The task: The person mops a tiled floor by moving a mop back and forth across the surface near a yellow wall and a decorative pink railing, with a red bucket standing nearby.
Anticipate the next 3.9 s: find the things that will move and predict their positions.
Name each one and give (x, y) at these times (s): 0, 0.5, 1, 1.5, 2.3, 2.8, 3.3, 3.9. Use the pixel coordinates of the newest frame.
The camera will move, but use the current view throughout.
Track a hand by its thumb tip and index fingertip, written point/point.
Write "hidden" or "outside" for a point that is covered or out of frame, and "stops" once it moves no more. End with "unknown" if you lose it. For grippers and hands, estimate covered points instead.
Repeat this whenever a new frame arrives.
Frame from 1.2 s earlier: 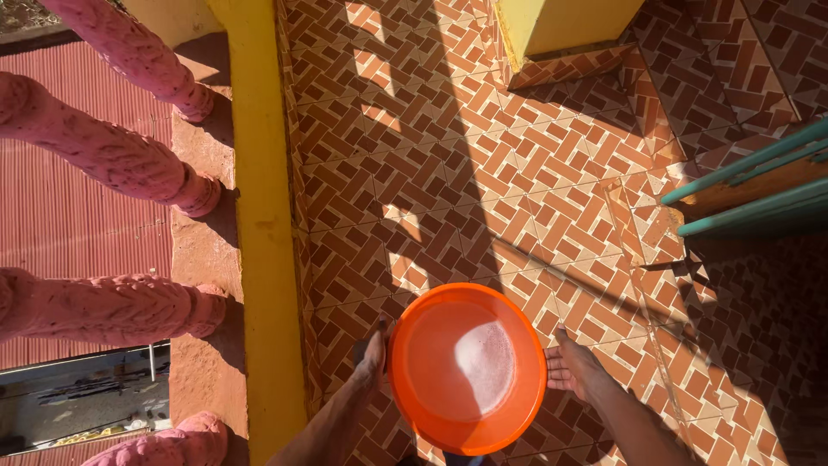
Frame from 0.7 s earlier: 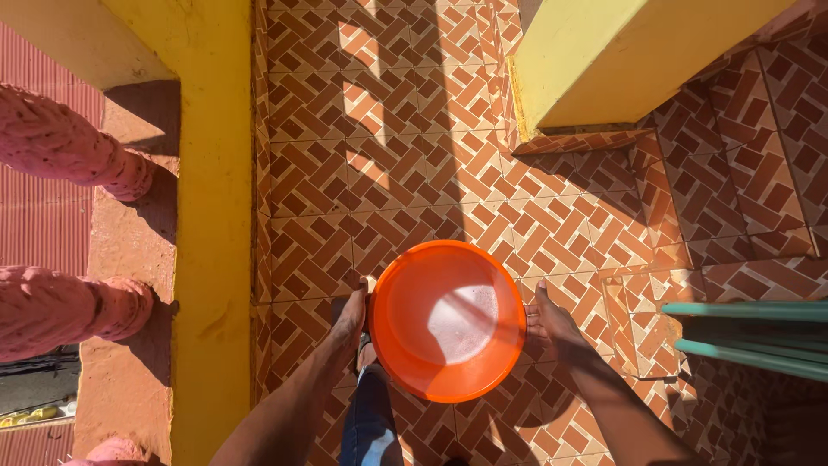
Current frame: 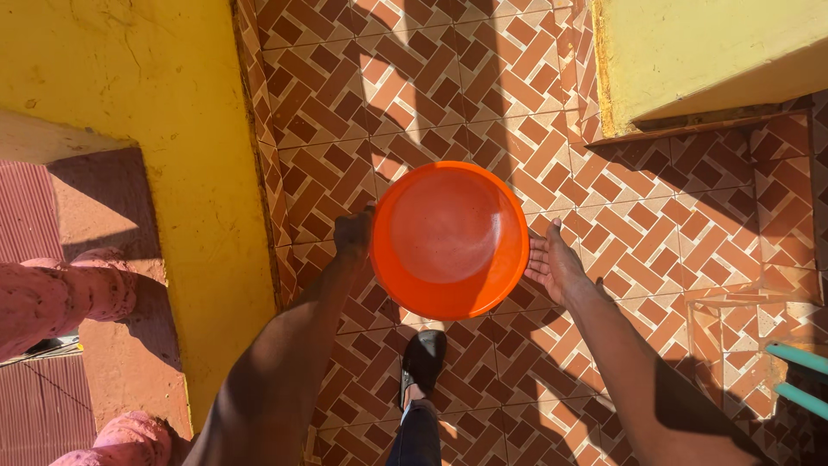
orange-red plastic bucket: (449, 241) (450, 231) (438, 218) stops
left hand: (374, 204)/(377, 227) (376, 212)/(384, 215) outside outside outside outside outside outside
right hand: (557, 220)/(528, 243) (606, 273)/(550, 266) outside outside outside outside outside outside

